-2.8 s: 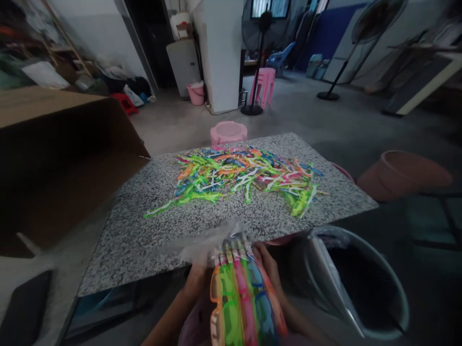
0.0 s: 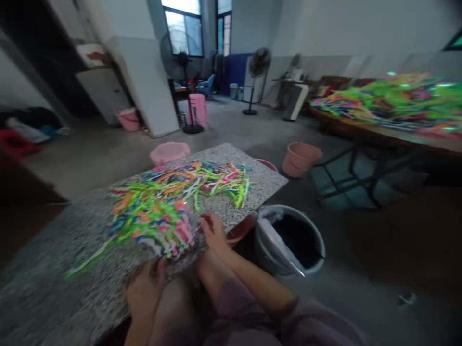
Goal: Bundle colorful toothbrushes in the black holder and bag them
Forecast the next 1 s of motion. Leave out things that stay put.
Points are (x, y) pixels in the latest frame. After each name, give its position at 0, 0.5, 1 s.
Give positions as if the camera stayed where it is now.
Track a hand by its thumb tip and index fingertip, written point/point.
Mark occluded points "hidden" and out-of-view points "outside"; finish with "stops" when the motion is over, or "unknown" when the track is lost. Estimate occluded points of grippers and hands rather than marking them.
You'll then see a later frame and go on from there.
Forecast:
right hand: (206, 222)/(203, 220) (272, 213)/(272, 216) (276, 207)/(276, 213)

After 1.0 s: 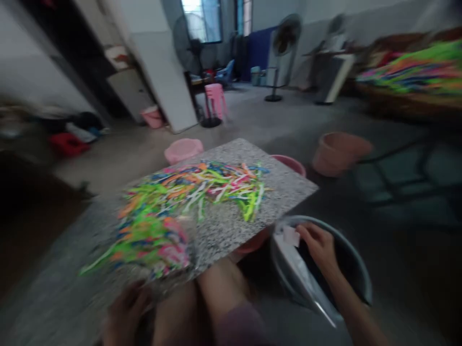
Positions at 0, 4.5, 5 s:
black perforated holder: hidden (202, 276) (161, 276)
left hand: (154, 284)/(150, 282) (189, 280)/(186, 259) (136, 257)/(135, 246)
right hand: (291, 228)/(290, 234) (203, 258)/(201, 248) (175, 210)/(166, 205)

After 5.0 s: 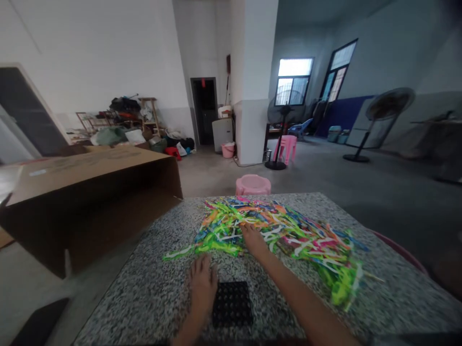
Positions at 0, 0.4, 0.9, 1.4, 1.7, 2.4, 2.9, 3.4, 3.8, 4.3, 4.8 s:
blue and white toothbrush: hidden (248, 228) (273, 258) (280, 272) (254, 263) (240, 258) stops
blue and white toothbrush: hidden (202, 235) (190, 264) (196, 270) (196, 270) (196, 270) (196, 270) (196, 270) (187, 276) (176, 283) (258, 310)
green and white toothbrush: hidden hidden hidden hidden (202, 239) (222, 258) (229, 263) stops
green and white toothbrush: hidden hidden hidden hidden hidden hidden hidden hidden (133, 289) (106, 301) (181, 285)
left hand: (210, 267)/(210, 255) (197, 236)/(197, 237) (207, 278)/(212, 277) unknown
right hand: (250, 239)/(242, 231) (249, 244)/(248, 243) (267, 280)/(269, 278) (270, 298)/(271, 300) (244, 285)/(246, 286) (234, 285)/(236, 280) (236, 291)/(236, 284) (262, 282)/(261, 284) (190, 267)/(188, 262) (183, 298)/(184, 287) (232, 309)/(235, 306)

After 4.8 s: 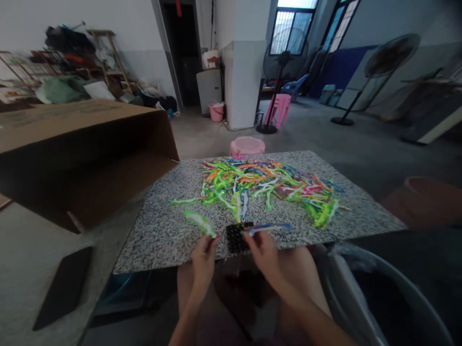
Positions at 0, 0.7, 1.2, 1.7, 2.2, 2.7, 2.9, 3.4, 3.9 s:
blue and white toothbrush: (269, 229) (264, 202) (248, 209) (248, 208) (246, 206) (248, 194) stops
green and white toothbrush: (201, 223) (231, 210) (234, 210) (235, 213) stops
orange and white toothbrush: hidden hidden hidden hidden (214, 172) (211, 172) (187, 177) (212, 228) (216, 219)
orange and white toothbrush: hidden hidden hidden hidden hidden (266, 169) (266, 184) (257, 214) (262, 207)
left hand: (216, 240)/(216, 238) (236, 230)/(236, 233) (236, 231)/(237, 228) (236, 231)/(238, 232) (236, 233)/(238, 233) (205, 175)/(206, 176) (188, 188)/(187, 190) (195, 223)/(199, 216) (230, 234)/(227, 236)
right hand: (243, 235)/(244, 234) (249, 222)/(250, 221) (243, 229)/(244, 225) (245, 228)/(245, 226) (246, 233)/(244, 226) (276, 177)/(270, 179) (276, 194)/(273, 195) (265, 220)/(265, 220) (253, 229)/(255, 232)

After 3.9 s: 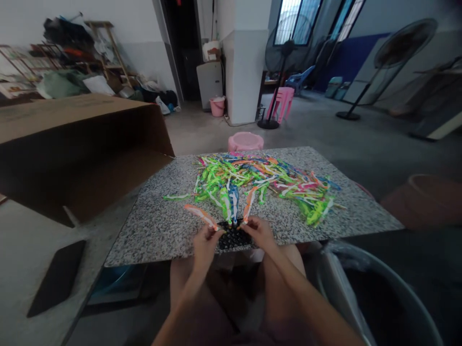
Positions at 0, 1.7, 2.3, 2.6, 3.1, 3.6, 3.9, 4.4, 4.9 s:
orange and white toothbrush: (202, 215) (231, 199) stops
orange and white toothbrush: (249, 204) (236, 200) stops
green and white toothbrush: hidden hidden (222, 220) (223, 213) (229, 210) stops
green and white toothbrush: hidden (257, 201) (273, 199) (258, 213) (239, 211) (234, 207) stops
blue and white toothbrush: hidden hidden hidden hidden hidden hidden hidden (242, 153) (184, 216)
pink and white toothbrush: hidden hidden hidden hidden hidden hidden (300, 186) (301, 178) (302, 166)
right hand: (242, 226)/(244, 228) (262, 205)/(253, 202) (263, 213)/(262, 212) (242, 229)/(245, 229) (239, 231)/(241, 227) (285, 199)/(285, 198) (304, 188)/(306, 190) (333, 184)/(325, 186) (304, 189)/(310, 192)

